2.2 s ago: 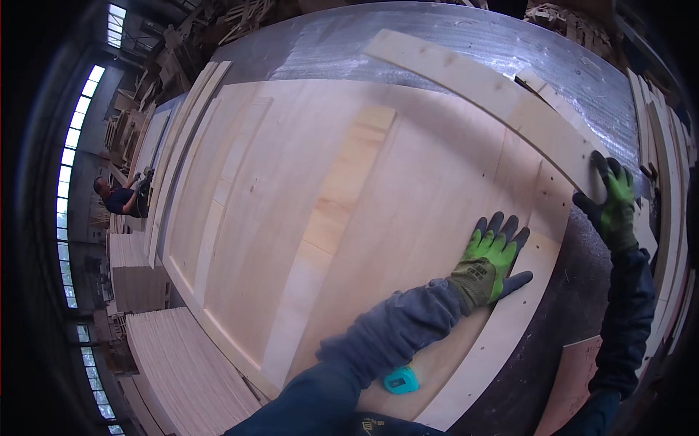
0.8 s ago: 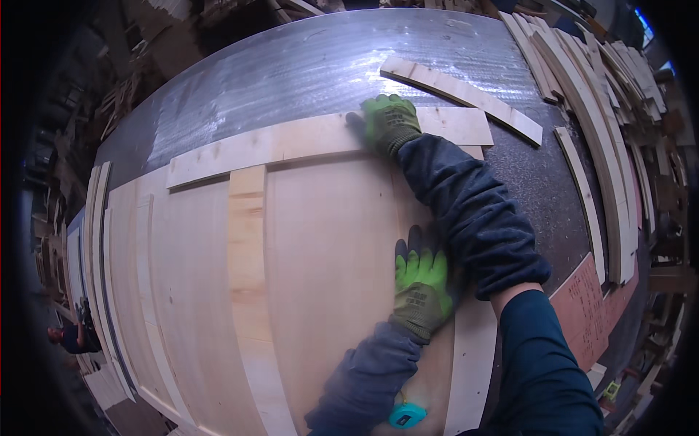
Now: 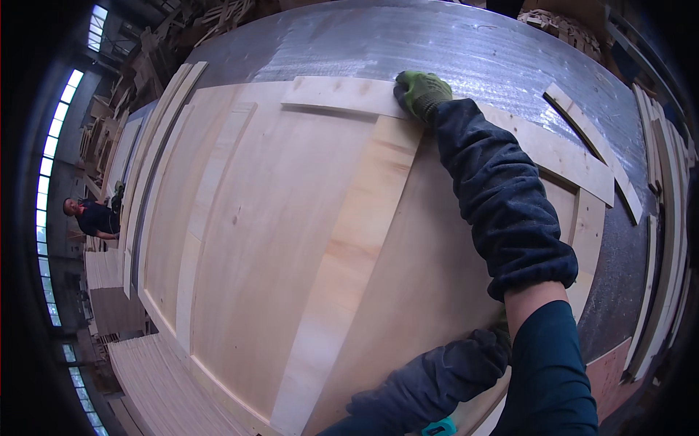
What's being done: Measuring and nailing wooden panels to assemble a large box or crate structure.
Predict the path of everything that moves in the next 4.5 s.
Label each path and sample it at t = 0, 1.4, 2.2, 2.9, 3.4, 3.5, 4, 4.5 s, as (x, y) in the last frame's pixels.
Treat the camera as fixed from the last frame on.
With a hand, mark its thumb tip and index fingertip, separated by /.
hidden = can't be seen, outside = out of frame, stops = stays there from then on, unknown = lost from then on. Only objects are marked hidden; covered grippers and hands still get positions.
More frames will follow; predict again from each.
long pale wooden plank: (464, 113) (679, 278) (656, 284) stops
turquoise tape measure: (439, 428) (439, 428) outside outside (198, 429) (198, 423) (205, 215) (240, 141)
left hand: (543, 309)/(541, 271) (570, 299)/(569, 256) outside outside (191, 431)/(211, 431) (196, 424)/(216, 422) (209, 224)/(214, 228) (254, 146)/(256, 149)

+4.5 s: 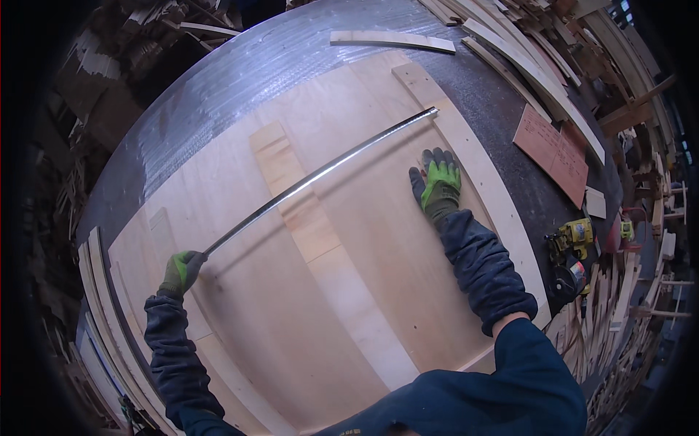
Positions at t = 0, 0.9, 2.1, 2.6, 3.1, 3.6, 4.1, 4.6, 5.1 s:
turquoise tape measure: (192, 263) (189, 247) (190, 241) (191, 240) (182, 259) (198, 268) (202, 275) stops
yellow and black coil nail gun: (570, 256) (570, 256) (570, 256) (570, 256) (570, 256) (570, 256) (570, 256) (570, 256) (596, 257)
left hand: (206, 255)/(208, 258) (196, 239)/(197, 241) (197, 233)/(200, 237) (198, 233)/(200, 236) (179, 232)/(190, 233) (197, 255)/(189, 244) (270, 213)/(259, 202) (277, 208)/(267, 202) (282, 214)/(272, 206)
right hand: (418, 170)/(431, 150) (298, 229)/(309, 193) (286, 230)/(300, 185) (286, 230)/(301, 185) (285, 231)/(300, 186) (282, 236)/(297, 190) (297, 219)/(299, 188) (580, 253)/(586, 240) (592, 266)/(587, 261)

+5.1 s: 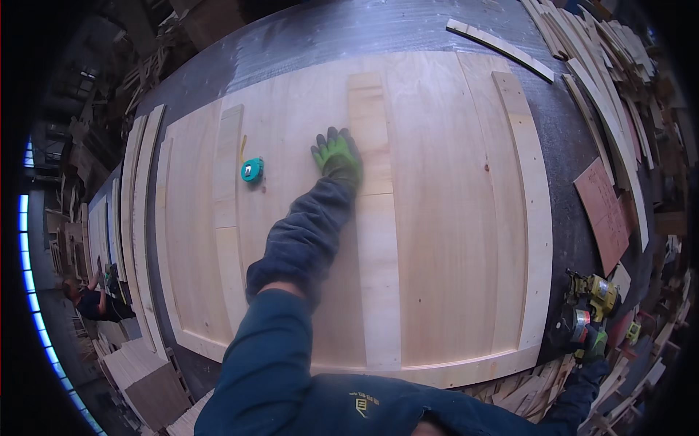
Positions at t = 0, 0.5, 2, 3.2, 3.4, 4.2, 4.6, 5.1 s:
turquoise tape measure: (252, 170) (252, 170) (252, 170) (252, 170) (252, 170) (225, 280) (233, 380) (207, 399)
yellow and black coil nail gun: (588, 311) (545, 160) (370, 163) (349, 369) (346, 381) stops
left hand: (340, 135)/(332, 125) (338, 131)/(331, 122) (301, 149)/(299, 135) (193, 327)/(184, 316) (184, 307)/(173, 296) (186, 303)/(172, 291) (210, 412)/(204, 399) (195, 427)/(200, 421)
right hand: (581, 316)/(578, 311) (590, 201)/(570, 176) (374, 163)/(372, 154) (346, 392)/(351, 378) (244, 342)/(249, 319) (174, 301)/(176, 296) (209, 403)/(212, 394) (190, 427)/(193, 410)

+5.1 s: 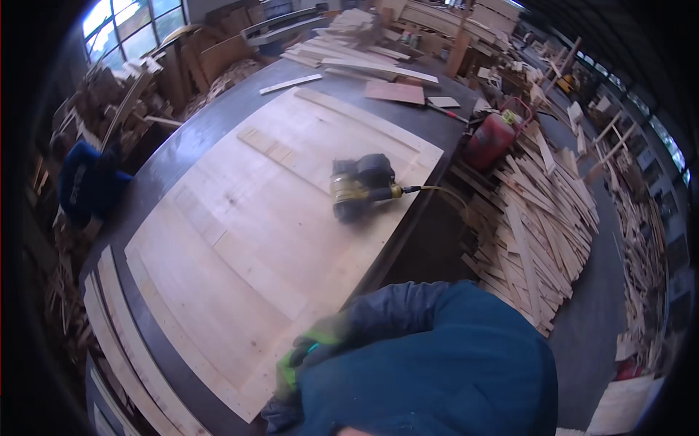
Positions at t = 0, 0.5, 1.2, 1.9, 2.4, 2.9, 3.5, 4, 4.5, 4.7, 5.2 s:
turquoise tape measure: (312, 349) (380, 267) (353, 258) (347, 266) (345, 266) (346, 265) (345, 265) (346, 262) (345, 262) (345, 261) (341, 265)
left hand: (318, 358)/(317, 344) (233, 388)/(233, 377) (214, 380)/(209, 379) (268, 270)/(243, 264) (281, 251)/(246, 253) (280, 251)/(248, 252) unknown
right hand: (313, 361)/(304, 350) (371, 275)/(368, 274) (338, 266)/(341, 264) (336, 268)/(339, 267) (334, 266)/(337, 267) (335, 265)/(338, 266) (335, 265)/(338, 266) (335, 262)/(337, 263) (335, 262)/(337, 263) (334, 261)/(337, 263) (331, 265)/(330, 255)

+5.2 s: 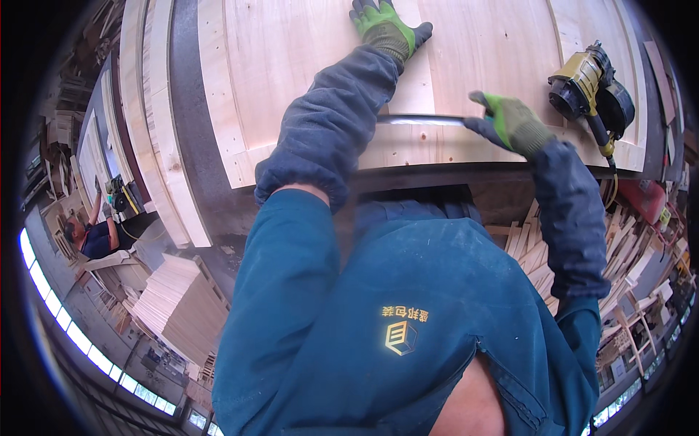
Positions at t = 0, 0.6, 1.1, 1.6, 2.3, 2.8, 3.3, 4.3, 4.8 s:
turquoise tape measure: (486, 120) (534, 80) (534, 80) (534, 80) (534, 80) (534, 80) (500, 25) outside outside
yellow and black coil nail gun: (590, 92) (590, 92) (611, 97) (581, 157) (552, 148) (628, 111) (614, 112) stops
left hand: (439, 27)/outside (445, 27)/outside (452, 25)/outside (448, 26)/outside (448, 22)/outside (461, 15)/outside outside outside outside
right hand: (485, 123)/(494, 106) (554, 78)/(569, 62) (614, 119)/(620, 101) (580, 182)/(583, 163) (549, 156)/(553, 137) (630, 103)/(639, 97) outside outside outside

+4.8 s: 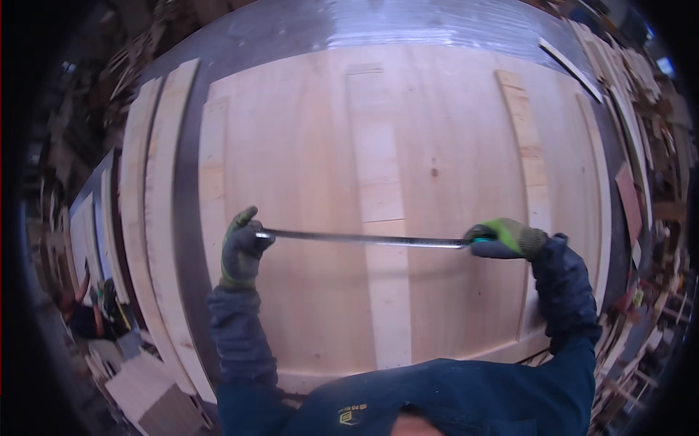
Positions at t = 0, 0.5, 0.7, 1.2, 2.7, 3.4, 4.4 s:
turquoise tape measure: (481, 240) (463, 145) (454, 128) (445, 119) (446, 119) (445, 118) (495, 224)
left hand: (250, 231)/(256, 213) (238, 202)/(230, 197) (274, 206)/(254, 196) (361, 176)/(329, 151) unknown
right hand: (476, 249)/(469, 240) (453, 143)/(457, 146) (439, 126)/(445, 129) (430, 118)/(438, 120) (433, 117)/(440, 119) (432, 116)/(442, 119) (549, 335)/(565, 321)

